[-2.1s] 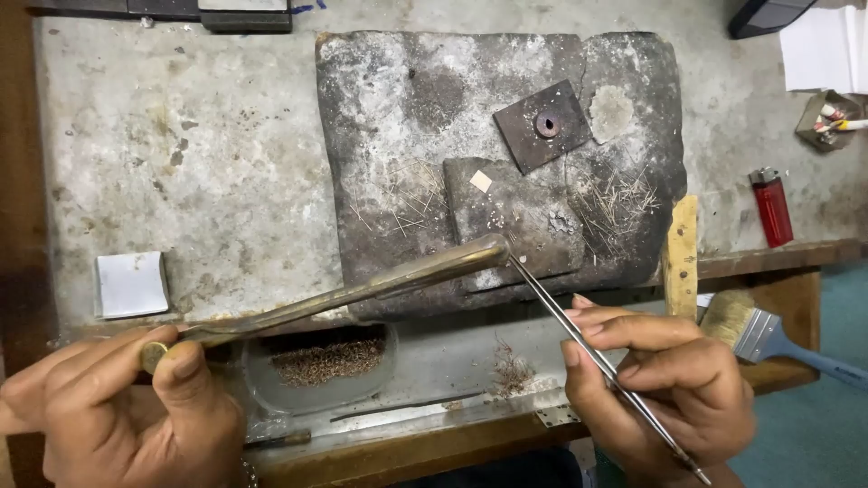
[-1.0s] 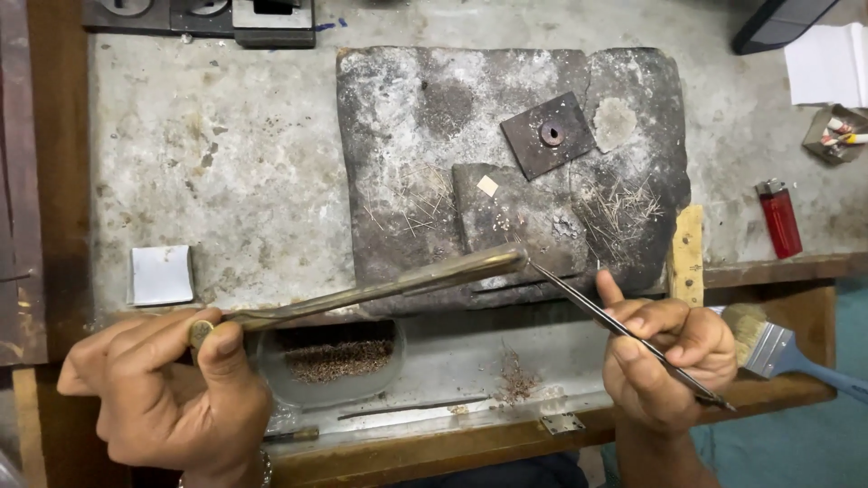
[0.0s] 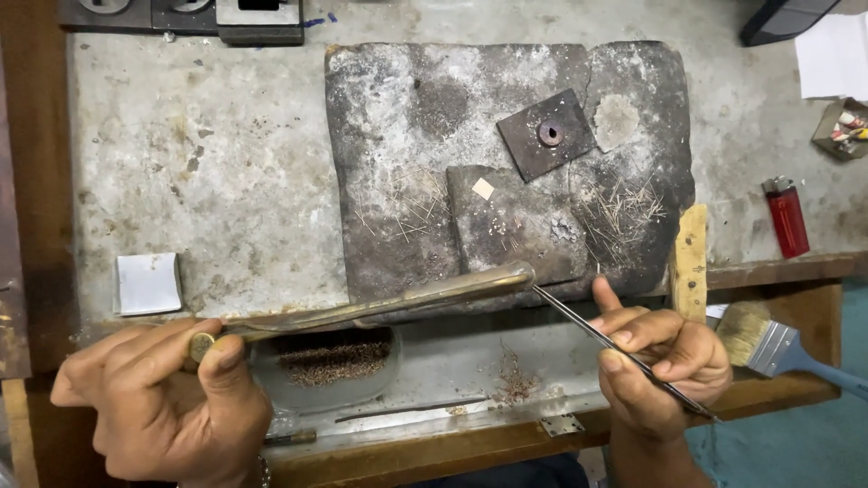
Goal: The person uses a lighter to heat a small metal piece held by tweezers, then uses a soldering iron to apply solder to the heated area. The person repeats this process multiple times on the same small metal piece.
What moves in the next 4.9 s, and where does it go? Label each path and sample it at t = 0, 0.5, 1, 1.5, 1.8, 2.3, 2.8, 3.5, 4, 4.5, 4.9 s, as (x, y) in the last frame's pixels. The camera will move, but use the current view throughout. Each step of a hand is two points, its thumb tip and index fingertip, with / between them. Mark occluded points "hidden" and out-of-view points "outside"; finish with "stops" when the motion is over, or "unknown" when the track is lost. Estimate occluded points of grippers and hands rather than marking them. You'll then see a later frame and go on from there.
brass soldering torch: (369, 308) (347, 301) (361, 306) (372, 311) (355, 306) (369, 307) (372, 307) (373, 305) (373, 305) (361, 303) (332, 302)
steel tweezers: (625, 352) (615, 341) (620, 347) (625, 352) (616, 346) (621, 351) (622, 352) (619, 349) (621, 350) (616, 348) (719, 308)
left hand: (226, 325)/(201, 328) (205, 331)/(180, 334) (220, 329)/(190, 330) (227, 324)/(197, 326) (216, 326)/(184, 330) (233, 325)/(199, 326) (234, 326)/(201, 326) (236, 321)/(202, 323) (233, 322)/(198, 324) (217, 325)/(188, 326) (187, 326)/(176, 331)

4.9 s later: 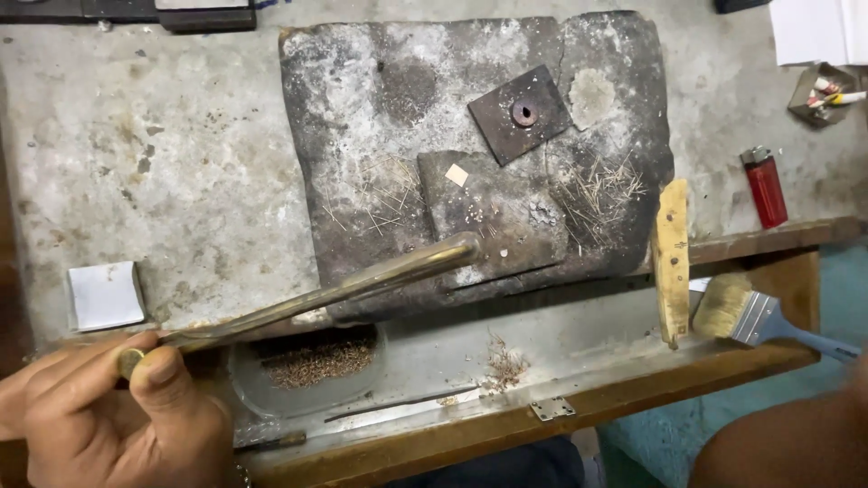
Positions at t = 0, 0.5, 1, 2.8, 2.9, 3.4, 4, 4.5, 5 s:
brass soldering torch: (309, 301) (316, 294) (328, 324) (329, 312) (332, 308) (334, 315) (330, 311) (341, 315) (346, 314)
steel tweezers: (702, 282) (820, 227) (576, 454) (704, 335) (653, 333) (623, 320) (614, 313) (620, 315) (621, 317)
red lighter: (765, 188) (801, 200) (587, 396) (762, 199) stops
left hand: (150, 337)/(142, 343) (152, 356)/(147, 361) (157, 387)/(151, 382) (166, 349)/(153, 353) (166, 344)/(153, 348) (167, 347)/(144, 349) (172, 345)/(139, 349) (177, 342)/(152, 346) (191, 335)/(162, 342)

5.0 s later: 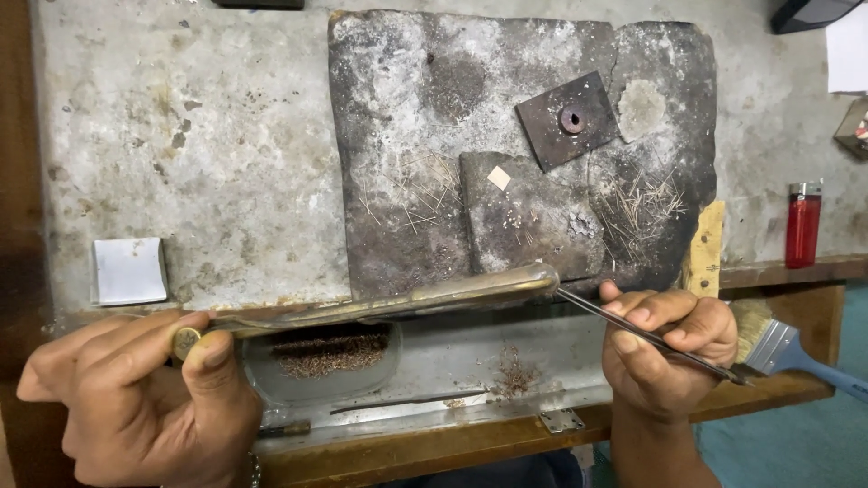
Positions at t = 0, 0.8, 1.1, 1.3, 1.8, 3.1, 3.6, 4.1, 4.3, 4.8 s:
brass soldering torch: (372, 309) (341, 304) (335, 304) (335, 305) (316, 299) (341, 351) (332, 315) (368, 304) (337, 299) (340, 296)
steel tweezers: (651, 336) (636, 331) (633, 329) (634, 331) hidden hidden (842, 229) (765, 355) (685, 373) (643, 357)
red lighter: (803, 226) (803, 226) (803, 226) (803, 226) (803, 226) (637, 404) (793, 223) stops
left hand: (216, 318)/(186, 323) (178, 331)/(151, 332) (167, 334)/(149, 332) (166, 333)/(152, 334) (129, 337)/(131, 348) (136, 422)/(125, 402) (147, 373)/(140, 368) (207, 341)/(187, 342) (175, 340)/(158, 346) (174, 335)/(154, 344)
right hand: (623, 343)/(670, 344) (625, 343)/(669, 345) (625, 347)/(671, 345) (625, 349)/(672, 344) outside (618, 364)/(678, 347) (836, 204)/(834, 252) (755, 359)/(788, 360) (629, 354)/(690, 365) (597, 348)/(643, 361)

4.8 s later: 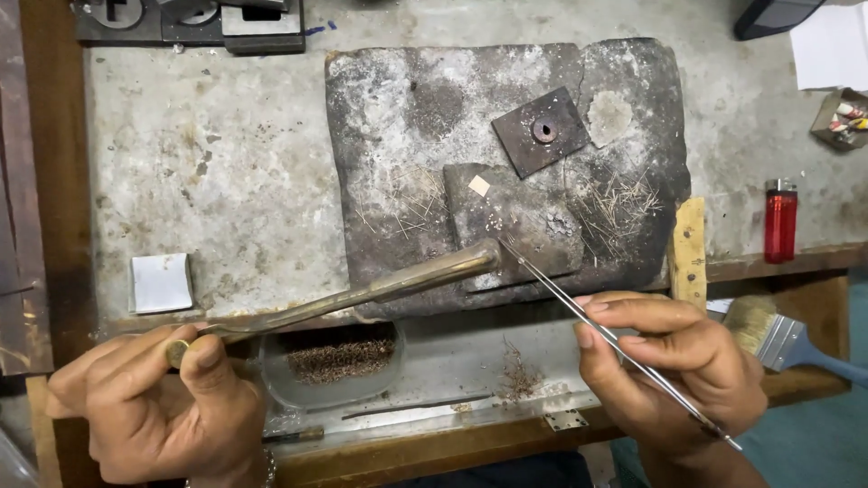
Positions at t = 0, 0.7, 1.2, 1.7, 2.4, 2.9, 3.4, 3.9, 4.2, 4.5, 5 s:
brass soldering torch: (342, 300) (373, 310) (385, 315) (373, 311) (384, 313) (386, 313) (389, 312) (383, 311) (346, 308) (339, 306) (338, 308)
steel tweezers: (618, 344) (645, 330) (643, 330) (640, 331) (640, 333) (642, 335) (643, 334) (639, 334) (627, 327) (627, 327) (618, 332)
left hand: (199, 333)/(183, 344) (235, 327)/(218, 339) (250, 341)/(224, 339) (234, 342)/(212, 337) (248, 332)/(225, 334) (254, 329)/(229, 331) (258, 327)/(230, 328) (251, 328)/(226, 331) (218, 321)/(223, 339) (213, 328)/(188, 334) (205, 333)/(184, 336)
right hand: (578, 339)/(617, 347) (640, 340)/(669, 341) (638, 345)/(667, 340) (638, 348)/(666, 342) (631, 353)/(662, 339) (631, 353)/(661, 340) (632, 354)/(663, 340) (632, 356)/(663, 343) (632, 353)/(663, 343) (633, 356)/(663, 341) (625, 357)/(656, 347)

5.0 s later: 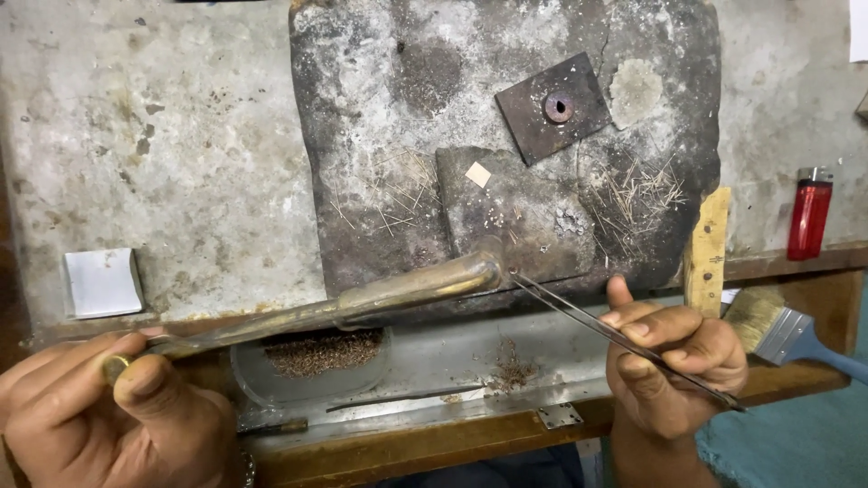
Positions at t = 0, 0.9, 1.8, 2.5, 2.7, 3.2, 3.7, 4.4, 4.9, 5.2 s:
brass soldering torch: (312, 314) (329, 308) (388, 300) (382, 300) (384, 301) (396, 305) (369, 306) (389, 303) (396, 304) (398, 305)
steel tweezers: (627, 342) (628, 337) (670, 340) (657, 339) (657, 339) (663, 342) (654, 339) (660, 341) stops
left hand: (144, 357)/(127, 353) (164, 350)/(141, 351) (225, 338)/(200, 336) (228, 339)/(205, 338) (230, 338)/(206, 337) (242, 339)/(215, 331) (210, 342)/(190, 339) (233, 334)/(211, 334) (242, 334)/(216, 327) (246, 333)/(217, 324)
right hand: (633, 369)/(670, 363) (615, 354)/(659, 356) (662, 352)/(698, 359) (649, 352)/(686, 356) stops

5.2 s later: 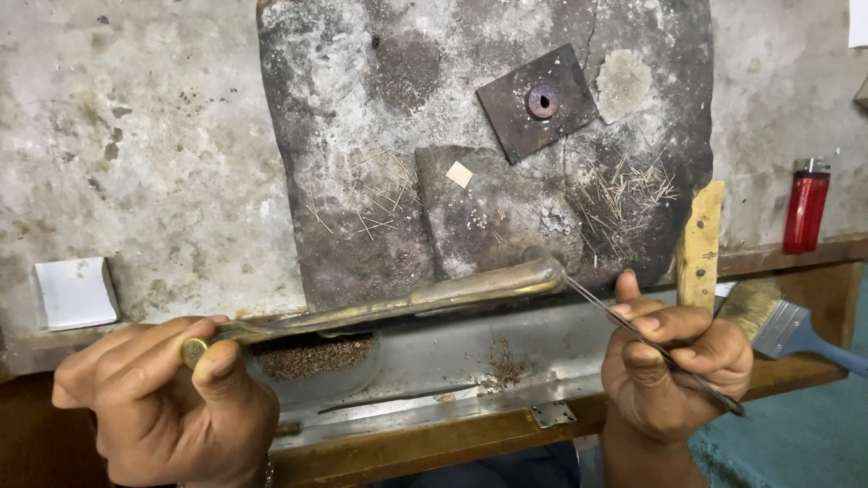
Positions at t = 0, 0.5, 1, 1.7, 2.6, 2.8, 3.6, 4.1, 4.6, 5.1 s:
brass soldering torch: (380, 310) (355, 309) (378, 309) (381, 306) (329, 302) (316, 302) (343, 305) (322, 305) (345, 291) (392, 301)
steel tweezers: (652, 346) (644, 342) (655, 345) (654, 345) (636, 333) (630, 341) (638, 332) (630, 332) (676, 362) (681, 338)
tiny metal piece: hidden hidden hidden hidden (530, 255) (515, 274) hidden hidden hidden hidden
left hand: (218, 345)/(190, 335) (190, 350)/(166, 348) (217, 341)/(189, 336) (217, 341)/(190, 333) (164, 352)/(148, 341) (153, 351)/(130, 344) (170, 344)/(157, 345) (152, 346)/(138, 349) (176, 343)/(157, 348) (228, 345)/(198, 347)
right hand: (638, 359)/(679, 358) (641, 362)/(680, 362) (639, 359)/(679, 358) (640, 358)/(679, 359) (639, 360)/(678, 358) (636, 373)/(676, 363) (634, 353)/(678, 350) (611, 342)/(655, 341) (669, 375)/(726, 387) (665, 343)/(705, 353)

